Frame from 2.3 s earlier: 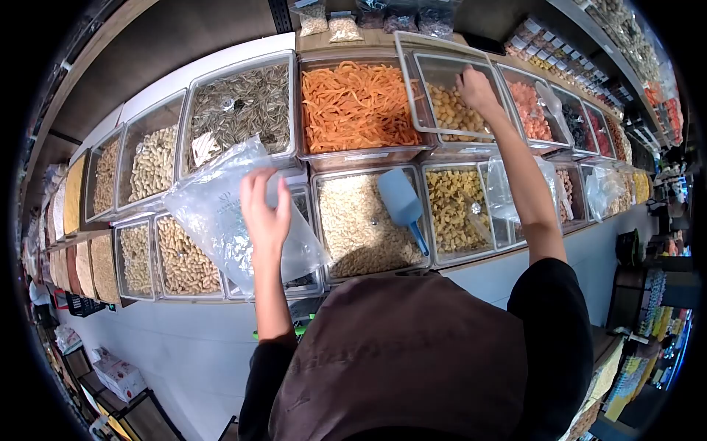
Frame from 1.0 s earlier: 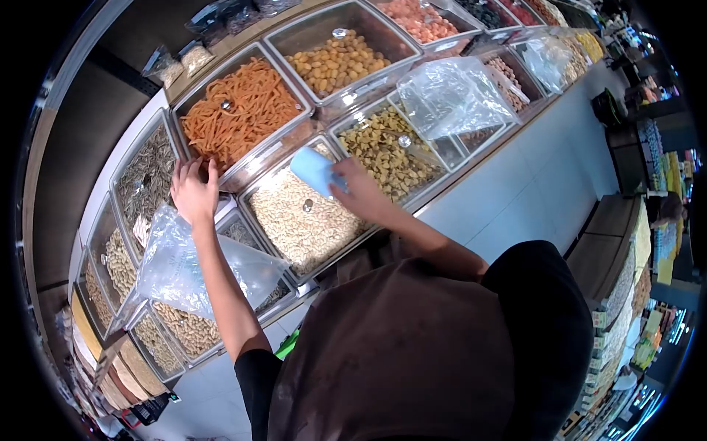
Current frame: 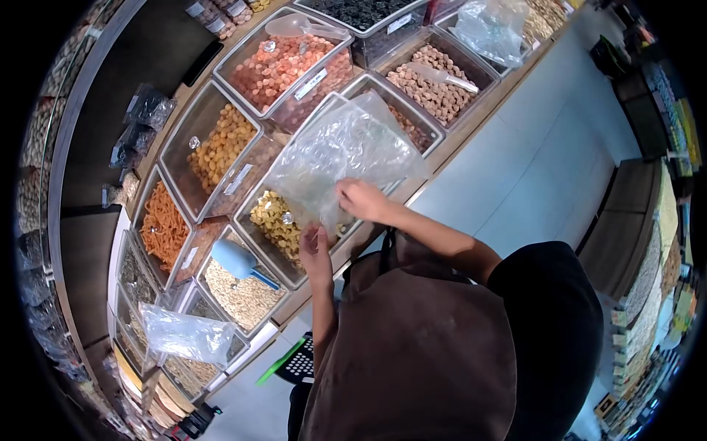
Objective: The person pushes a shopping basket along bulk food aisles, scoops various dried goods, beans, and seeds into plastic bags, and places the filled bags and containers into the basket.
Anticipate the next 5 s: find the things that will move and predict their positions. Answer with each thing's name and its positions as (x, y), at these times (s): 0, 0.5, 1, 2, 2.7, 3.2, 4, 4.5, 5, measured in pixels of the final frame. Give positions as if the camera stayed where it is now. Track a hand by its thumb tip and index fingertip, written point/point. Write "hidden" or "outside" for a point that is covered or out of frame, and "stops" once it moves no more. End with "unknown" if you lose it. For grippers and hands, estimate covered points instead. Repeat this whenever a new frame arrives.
clear square bin lid: (335, 158) (335, 158) (335, 160) (458, 77) (440, 77) (439, 76) (438, 76) (439, 74) (432, 75)
clear plastic bag: (340, 157) (232, 239) (216, 265) stops
left hand: (321, 231)/(316, 225) (228, 300)/(229, 296) (297, 243)/(275, 243) (437, 98)/(418, 84) (432, 98)/(414, 84) (436, 96)/(415, 82) (435, 100)/(413, 85) (487, 130)/(473, 119) (457, 255)/(453, 260)
right hand: (341, 198)/(344, 195) (377, 152)/(380, 135) (380, 129)/(388, 147) (498, 57)/(502, 73) (477, 49)/(482, 64) (471, 45)/(478, 60) (467, 73)/(459, 51) (467, 72)/(459, 52) (468, 114)/(459, 101)

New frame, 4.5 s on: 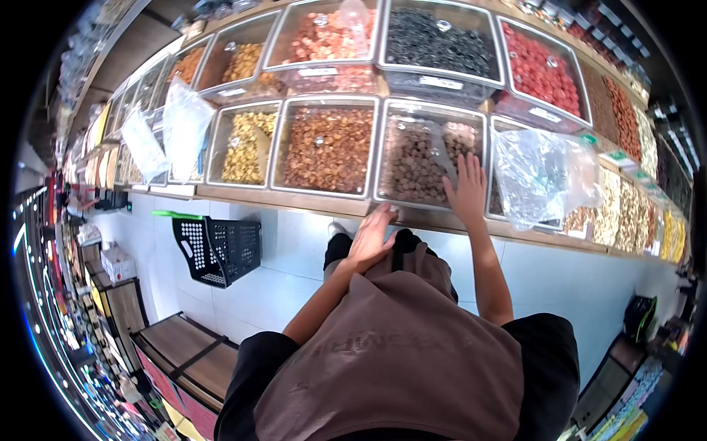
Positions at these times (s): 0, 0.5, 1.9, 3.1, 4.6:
clear plastic bag: (186, 127) (186, 127) (197, 108) (290, 135) (316, 127)
left hand: (393, 233)/(392, 213) (304, 278)/(301, 278) (220, 273)/(222, 275) (185, 230)/(189, 234) (211, 303)/(212, 304)
right hand: (447, 178)/(463, 156) (386, 204)/(388, 187) (193, 119)/(199, 120) (234, 142)/(246, 137) (206, 296)/(208, 291)

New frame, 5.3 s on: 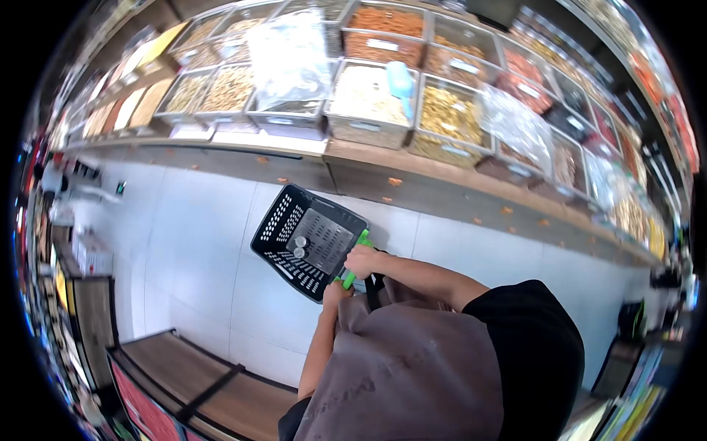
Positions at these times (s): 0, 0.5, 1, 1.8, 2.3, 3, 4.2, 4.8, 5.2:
black shopping basket with green handle: (309, 241) (397, 275) (500, 306) (583, 284) (582, 278) (599, 277) (560, 265) stops
clear jar of multicolored candies: (299, 252) (299, 252) (299, 252) (299, 252) (299, 252) (299, 252) (566, 271) (618, 221) (612, 196)
clear jar of multicolored candies: (300, 241) (300, 241) (300, 241) (300, 241) (300, 241) (300, 241) (564, 284) (616, 261) (617, 219)
left hand: (352, 286)/(345, 286) (389, 338)/(388, 336) (459, 346)/(456, 341) (571, 270)/(574, 266) (588, 240)/(586, 238) (606, 241)/(612, 238) (568, 275)/(567, 266) (625, 211)/(617, 209) (621, 180)/(609, 176)
right hand: (361, 273)/(360, 269) (414, 340)/(415, 336) (467, 355)/(469, 354) (559, 274)/(558, 276) (562, 266)/(561, 269) (558, 309)/(555, 312) (568, 286)/(565, 288) (624, 265)/(616, 250) (625, 215)/(616, 202)

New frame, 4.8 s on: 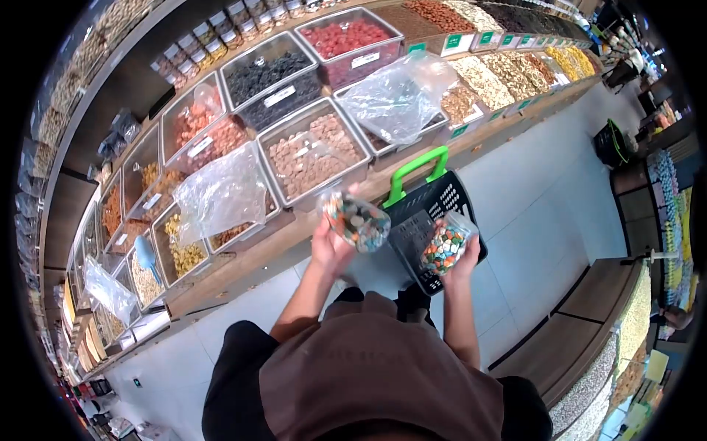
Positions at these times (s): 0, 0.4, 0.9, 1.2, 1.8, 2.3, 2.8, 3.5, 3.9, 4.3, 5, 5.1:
black shopping basket with green handle: (431, 229) (431, 229) (431, 229) (431, 229) (431, 229) (431, 229) (431, 229) (431, 229) (447, 220) (444, 227) (432, 262) (422, 266)
clear jar of multicolored candies: (356, 220) (251, 251) (266, 219) (290, 146) (316, 64) outside outside outside outside hidden hidden hidden
clear jar of multicolored candies: (449, 244) (313, 251) (293, 212) (320, 137) (345, 61) outside outside outside outside hidden hidden hidden
left hand: (325, 218)/(354, 187) (210, 240)/(238, 211) (241, 199)/(263, 195) (290, 121)/(294, 118) (322, 51)/(315, 47) outside outside (249, 122)/(246, 134) (290, 156)/(290, 175) (274, 252)/(277, 263) (346, 360)/(345, 359) (377, 360)/(368, 365)
right hand: (478, 234)/(446, 216) (340, 216)/(298, 218) (294, 187)/(288, 189) (326, 115)/(319, 122) (333, 54)/(342, 56) outside outside (471, 110)/(483, 117) (427, 157)/(428, 165) (413, 178)/(411, 181) (394, 311)/(403, 311) (387, 324)/(396, 321)

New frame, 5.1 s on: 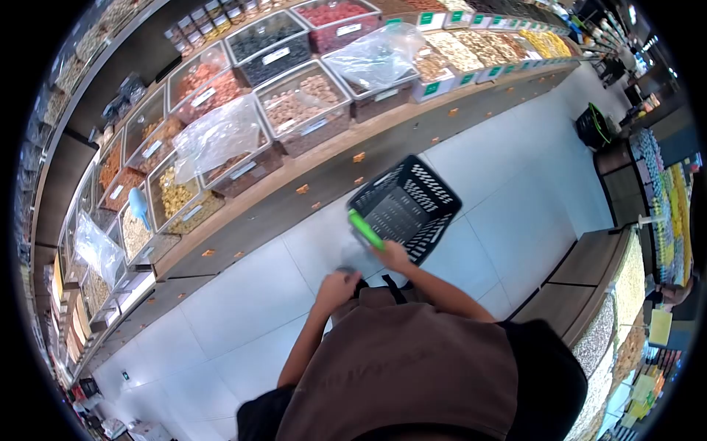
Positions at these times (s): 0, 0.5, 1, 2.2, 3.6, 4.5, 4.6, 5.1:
black shopping basket with green handle: (404, 209) (409, 217) (402, 220) (383, 213) (289, 339) (203, 346) (196, 346) (165, 353)
left hand: (359, 274)/(351, 287) (428, 311)/(420, 322) (422, 313)/(416, 315) (432, 261)/(427, 260) (341, 328)/(339, 330) (239, 356)/(242, 358) (228, 357)/(232, 359) (183, 359)/(187, 364)
right hand: (370, 249)/(379, 251) (396, 276)/(401, 271) (402, 283)/(404, 275) (453, 232)/(449, 227) (336, 318)/(332, 314) (232, 344)/(232, 341) (222, 345)/(222, 342) (158, 336)/(155, 326)

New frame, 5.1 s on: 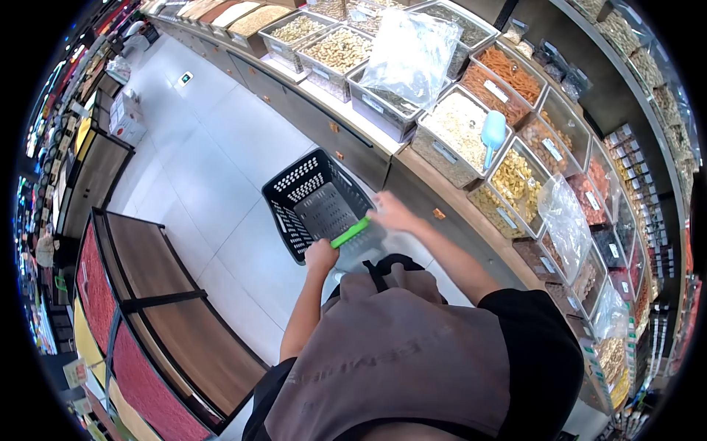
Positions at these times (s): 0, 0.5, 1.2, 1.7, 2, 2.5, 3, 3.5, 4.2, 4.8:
clear plastic bag with green print: (412, 55) (412, 55) (298, 40) (210, 123) (245, 127) (235, 122) (225, 107) (204, 92) (187, 70) (178, 58)
black shopping basket with green handle: (319, 205) (291, 159) (264, 81) (251, 97) (246, 111) (239, 96) (229, 84) (207, 71) (186, 56) (179, 46)
left hand: (336, 247)/(327, 249) (299, 197)/(292, 199) (255, 85)/(272, 84) (205, 141)/(212, 135) (246, 137)/(249, 150) (236, 122)/(238, 133) (227, 104)/(229, 114) (208, 87)/(210, 97) (189, 65)/(191, 73) (178, 56)/(179, 62)
right hand: (369, 213)/(375, 200) (435, 83)/(455, 82) (315, 35)/(306, 35) (271, 115)/(274, 105) (264, 135)/(267, 133) (254, 117)/(256, 117) (243, 99)/(245, 99) (220, 76)/(221, 77) (198, 57)/(200, 58) (186, 47)/(187, 48)

